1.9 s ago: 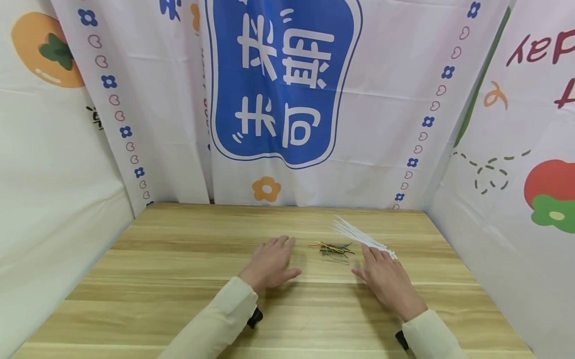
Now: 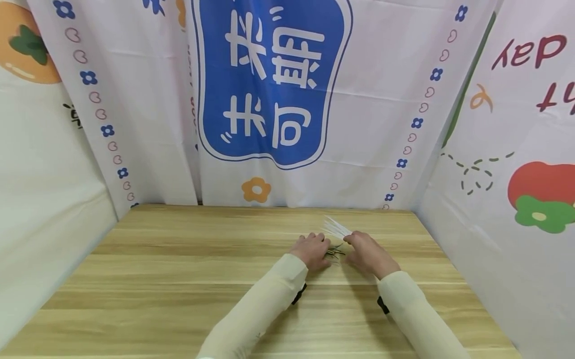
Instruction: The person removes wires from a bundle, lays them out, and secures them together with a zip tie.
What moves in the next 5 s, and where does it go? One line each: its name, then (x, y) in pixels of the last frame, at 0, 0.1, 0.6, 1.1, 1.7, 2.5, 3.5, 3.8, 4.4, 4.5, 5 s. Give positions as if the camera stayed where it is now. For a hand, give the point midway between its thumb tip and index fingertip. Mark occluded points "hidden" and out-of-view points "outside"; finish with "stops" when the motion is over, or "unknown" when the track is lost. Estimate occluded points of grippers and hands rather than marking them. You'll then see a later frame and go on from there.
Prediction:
bundle of colored wires: (332, 251) (333, 252) (332, 248) (330, 242) (329, 244) (326, 241) (315, 244) (311, 247) (306, 249) (304, 250) (292, 252)
left hand: (321, 254) (321, 253) (317, 244) (311, 244) (311, 245) (308, 248) (301, 250) (300, 252) (291, 254) (290, 255) (281, 257)
right hand: (338, 248) (338, 248) (337, 250) (332, 248) (327, 245) (324, 244) (312, 245) (308, 247) (303, 250) stops

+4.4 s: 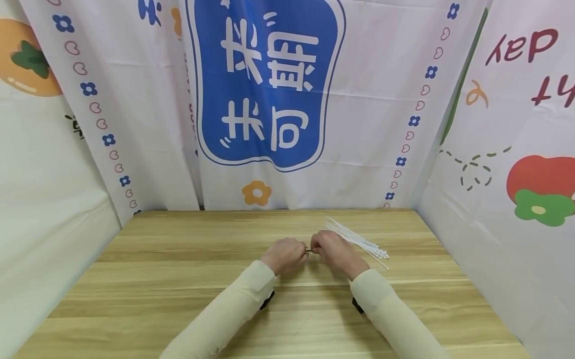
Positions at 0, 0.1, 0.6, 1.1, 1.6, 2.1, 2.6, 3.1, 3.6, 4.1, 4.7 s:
bundle of colored wires: (307, 250) (306, 251) (294, 253) (285, 255) (281, 259) (279, 261) (265, 264) (256, 269) (252, 267) (248, 255) (244, 267)
black wire: hidden hidden (302, 252) (299, 253) (295, 255) (295, 258) (291, 261) stops
left hand: (293, 256) (292, 257) (284, 258) (275, 261) (271, 265) (269, 268) (255, 272) (247, 276) (241, 274) (235, 266) (233, 274)
right hand: (305, 251) (305, 251) (302, 252) (302, 253) (297, 254) (299, 256) (308, 256) (313, 257) (317, 254) (314, 258) (323, 253)

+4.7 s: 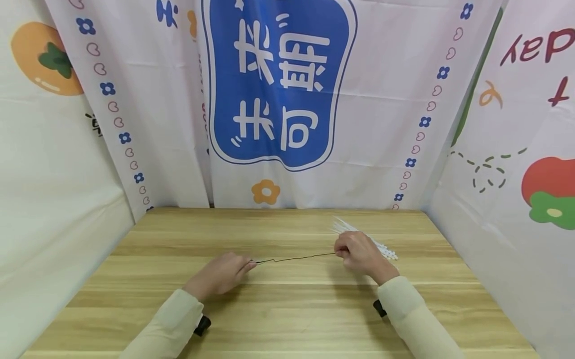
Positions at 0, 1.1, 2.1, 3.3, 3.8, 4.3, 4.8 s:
bundle of colored wires: (252, 263) (240, 259) (257, 259) (240, 268) (239, 264) (233, 264) (229, 259)
left hand: (242, 270) (229, 266) (247, 266) (231, 275) (225, 271) (221, 271) (217, 268)
right hand: (332, 252) (344, 249) (338, 249) (343, 247) (344, 246) (349, 247) (344, 251)

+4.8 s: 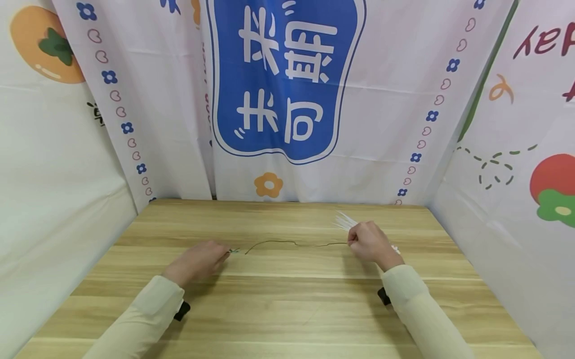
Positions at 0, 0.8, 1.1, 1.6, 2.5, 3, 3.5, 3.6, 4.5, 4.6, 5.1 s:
bundle of colored wires: (232, 251) (240, 253) (237, 252) (245, 252) (266, 256) (276, 257) (280, 257) (281, 256) (272, 256) (269, 256) (252, 261)
black wire: (297, 243) (292, 247) (289, 247) stops
left hand: (220, 260) (228, 261) (226, 261) (233, 261) (256, 265) (267, 265) (272, 265) (274, 264) (263, 264) (260, 264) (242, 267)
right hand: (346, 245) (335, 251) (330, 248) (322, 249) (292, 258) (282, 260) (281, 262) (279, 262) (302, 254) (306, 254) (325, 248)

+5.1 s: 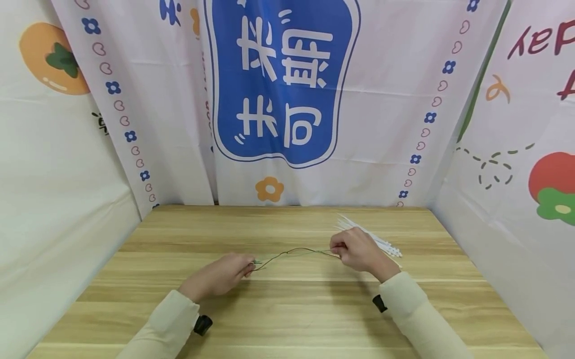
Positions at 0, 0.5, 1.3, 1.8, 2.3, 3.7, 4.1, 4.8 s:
bundle of colored wires: (253, 264) (250, 264) (244, 264) (247, 263) (240, 268) (233, 267) (222, 270) (230, 269)
left hand: (243, 271) (240, 274) (233, 271) (236, 270) (230, 276) (223, 275) (212, 277) (217, 276)
right hand: (326, 251) (333, 247) (344, 247) (344, 249) (346, 246) (346, 244) (346, 246) (330, 251)

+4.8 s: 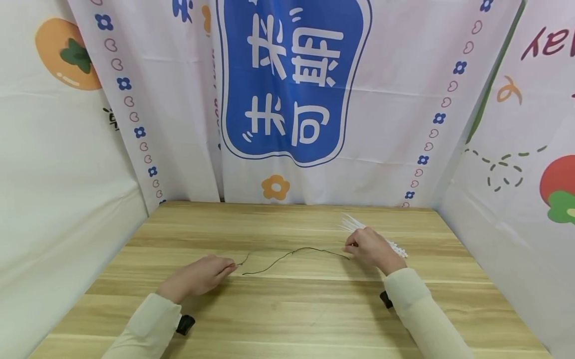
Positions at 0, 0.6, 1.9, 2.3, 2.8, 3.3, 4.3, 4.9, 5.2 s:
bundle of colored wires: (237, 265) (255, 263) (289, 259) (295, 261) (297, 261) (296, 261) (286, 261) (266, 257) (262, 255)
left hand: (224, 272) (244, 271) (276, 268) (282, 269) (288, 268) (286, 268) (277, 267) (259, 264) (253, 264)
right hand: (336, 250) (330, 248) (308, 258) (300, 261) (292, 265) (293, 268) (303, 263) (317, 260) (321, 257)

